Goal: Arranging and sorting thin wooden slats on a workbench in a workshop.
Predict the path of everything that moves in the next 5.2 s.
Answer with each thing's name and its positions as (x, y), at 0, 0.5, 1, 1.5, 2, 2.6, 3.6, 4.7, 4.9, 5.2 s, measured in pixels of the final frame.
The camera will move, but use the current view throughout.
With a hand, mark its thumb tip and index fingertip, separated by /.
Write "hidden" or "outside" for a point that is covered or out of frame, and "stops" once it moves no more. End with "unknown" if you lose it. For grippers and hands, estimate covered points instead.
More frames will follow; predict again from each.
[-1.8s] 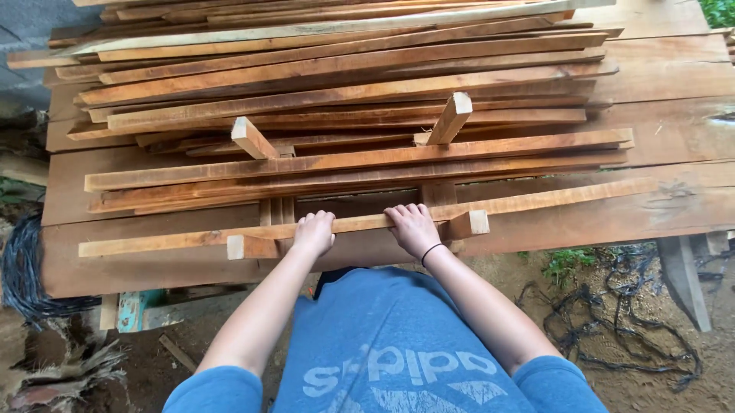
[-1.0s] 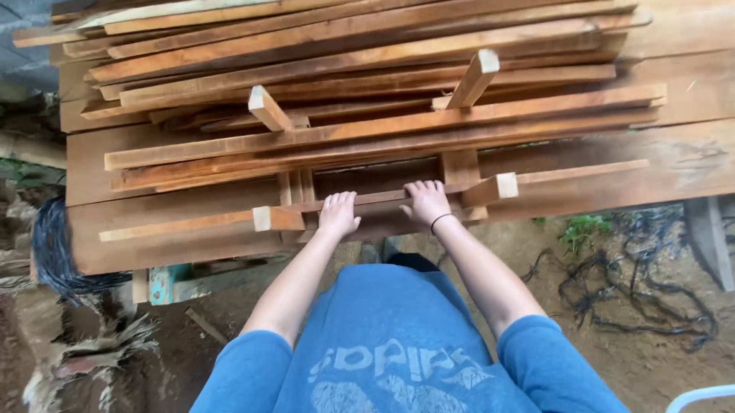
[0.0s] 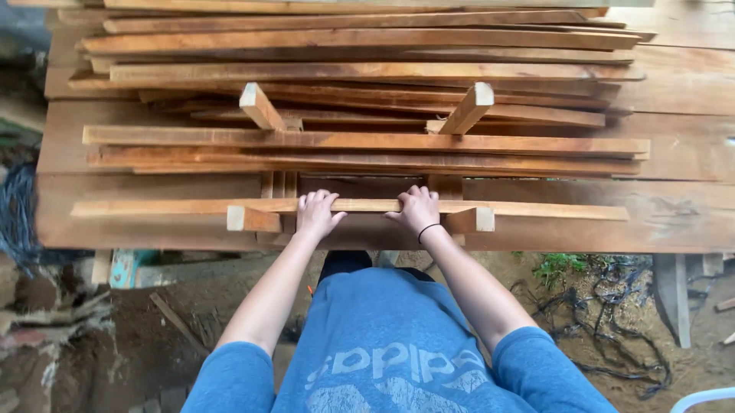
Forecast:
left hand: (342, 215)/(336, 196) (340, 224)/(339, 212) (349, 211)/(341, 215) (350, 211)/(342, 214) (349, 219)/(341, 207) (340, 222)/(339, 208) (333, 199)/(333, 170) (330, 206)/(328, 195) (331, 197)/(329, 189) (331, 199)/(325, 202)
right hand: (387, 216)/(400, 201) (395, 224)/(401, 211) (385, 214)/(392, 212) (387, 213)/(392, 211) (387, 219)/(396, 206) (392, 222)/(394, 209) (388, 197)/(406, 165) (394, 204)/(400, 194) (392, 199)/(402, 188) (389, 200)/(403, 203)

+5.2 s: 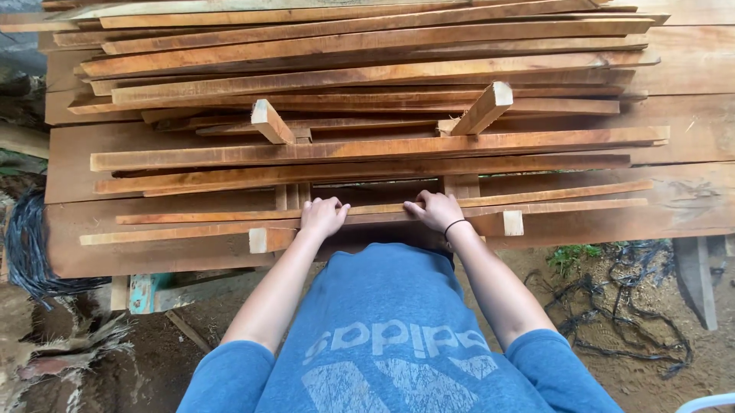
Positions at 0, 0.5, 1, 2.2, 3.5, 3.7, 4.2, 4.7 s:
long orange wooden slat: (367, 170) (367, 170) (367, 170) (367, 170) (373, 209) (378, 217) (371, 220) (370, 218)
left hand: (346, 207)/(339, 210) (348, 211)/(338, 205) (345, 209)/(336, 201) (350, 215)/(336, 212) (342, 226)/(342, 207) (338, 232)/(340, 217) (352, 230)/(341, 220) (344, 230)/(343, 216)
right hand: (405, 203)/(418, 205) (404, 208)/(414, 200) (401, 207)/(408, 197) (392, 219)/(401, 205) (427, 216)/(424, 193) (430, 223)/(427, 209) (407, 223)/(419, 213) (418, 226)/(416, 211)

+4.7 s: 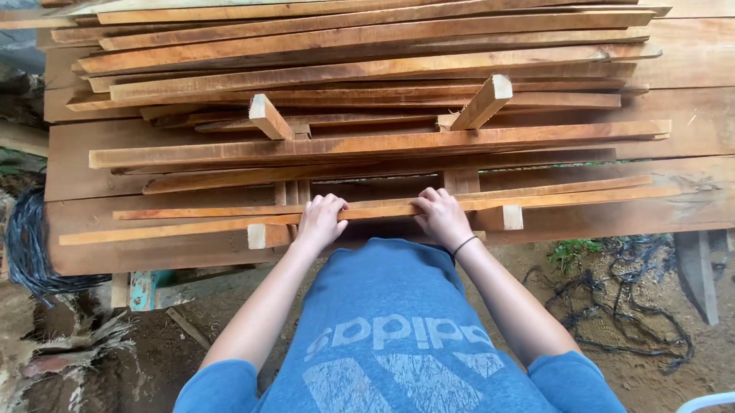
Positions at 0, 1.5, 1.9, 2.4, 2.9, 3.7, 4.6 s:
wooden slat with pointed end and dark edge: (377, 169) (377, 169) (374, 170) (375, 174) (376, 191) stops
left hand: (344, 224)/(343, 211) (352, 192)/(334, 175) (343, 190)/(333, 172) (351, 184)/(334, 175) (348, 184)/(338, 180) (347, 181)/(339, 189) (350, 185)/(335, 189)
right hand: (419, 220)/(416, 205) (395, 184)/(419, 170) (402, 183)/(419, 167) (400, 176)/(422, 165) (404, 184)/(420, 184) stops

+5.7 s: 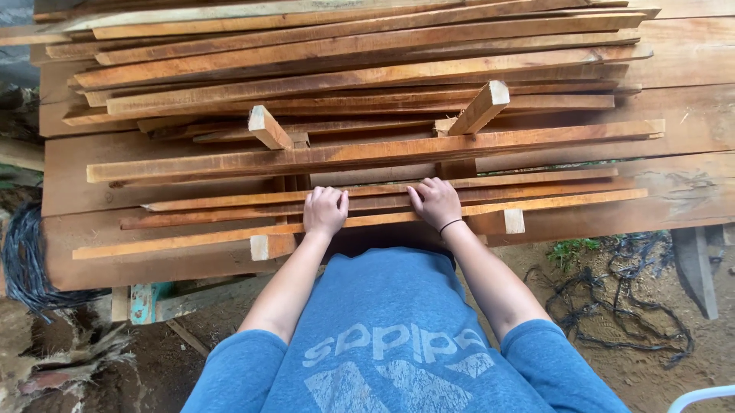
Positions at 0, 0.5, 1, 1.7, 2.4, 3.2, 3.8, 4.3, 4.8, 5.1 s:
left hand: (346, 194)/(341, 198) (347, 194)/(340, 199) (345, 198)/(336, 209) (355, 195)/(336, 180) (345, 190)/(334, 199) (338, 191)/(331, 194) (339, 187)/(334, 198) (344, 187)/(336, 195) (339, 191)/(333, 201) (337, 188)/(331, 192)
right hand: (408, 189)/(419, 195) (406, 191)/(419, 197) (406, 191)/(419, 201) (404, 188)/(421, 174) (400, 193)/(415, 187) (404, 189)/(418, 185) (404, 193)/(417, 189) (403, 191)/(414, 186) (400, 189)/(417, 190) (404, 190)/(419, 184)

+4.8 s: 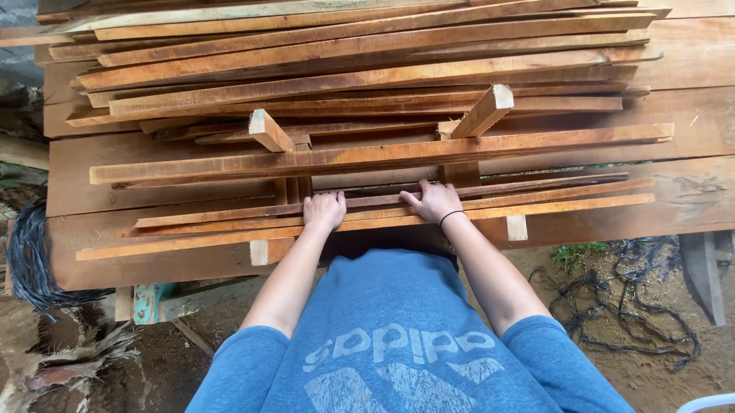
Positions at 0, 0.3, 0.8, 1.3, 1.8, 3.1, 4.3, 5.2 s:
wooden slat with pointed end and dark edge: (379, 201) (377, 198) (375, 198) (381, 202) (381, 203) (379, 203) (382, 217) (383, 218)
thick square-ended wooden slat: (377, 154) (377, 154) (377, 154) (377, 154) (377, 154) (377, 154) (377, 154) (371, 182)
left hand: (341, 194)/(335, 203) (339, 191)/(333, 195) (342, 190)/(337, 196) (341, 194)/(336, 205) (339, 193)/(334, 197) (345, 191)/(338, 202) (347, 212)/(344, 213) (348, 203)/(340, 194)
right hand: (403, 193)/(420, 194) (407, 193)/(421, 187) (402, 202)/(411, 190) (403, 198)/(409, 197) (407, 193)/(417, 193) (406, 201)/(419, 193) (402, 218)/(409, 206) (414, 193)/(421, 184)

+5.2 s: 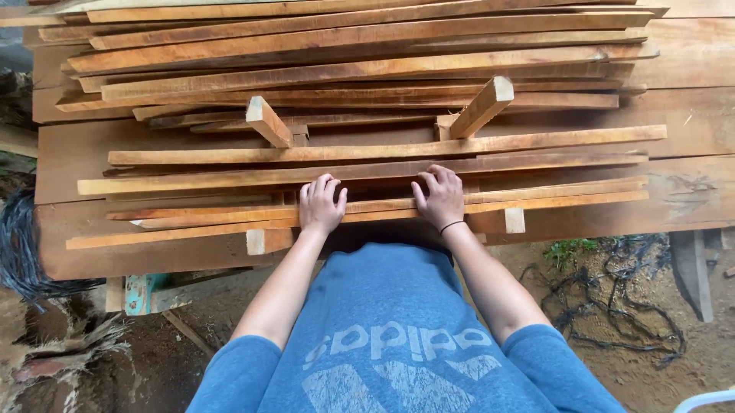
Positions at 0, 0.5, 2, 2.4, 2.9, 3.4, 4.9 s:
shorter thin orange wooden slat: (377, 205) (375, 185) stops
wooden slat with pointed end and dark edge: (381, 208) (379, 192) (378, 199) (378, 199) (378, 200) (378, 201) (384, 196)
left hand: (346, 192)/(338, 183) (347, 177)/(331, 165) (344, 188)/(337, 201) (347, 186)/(337, 202) (351, 188)/(338, 196) (349, 191)/(342, 200) (348, 194)/(345, 194)
right hand: (412, 183)/(420, 174) (406, 175)/(421, 158) (401, 196)/(411, 195) (401, 190)/(412, 193) (412, 178)/(420, 186) (406, 193)/(419, 193) (398, 199)/(416, 187)

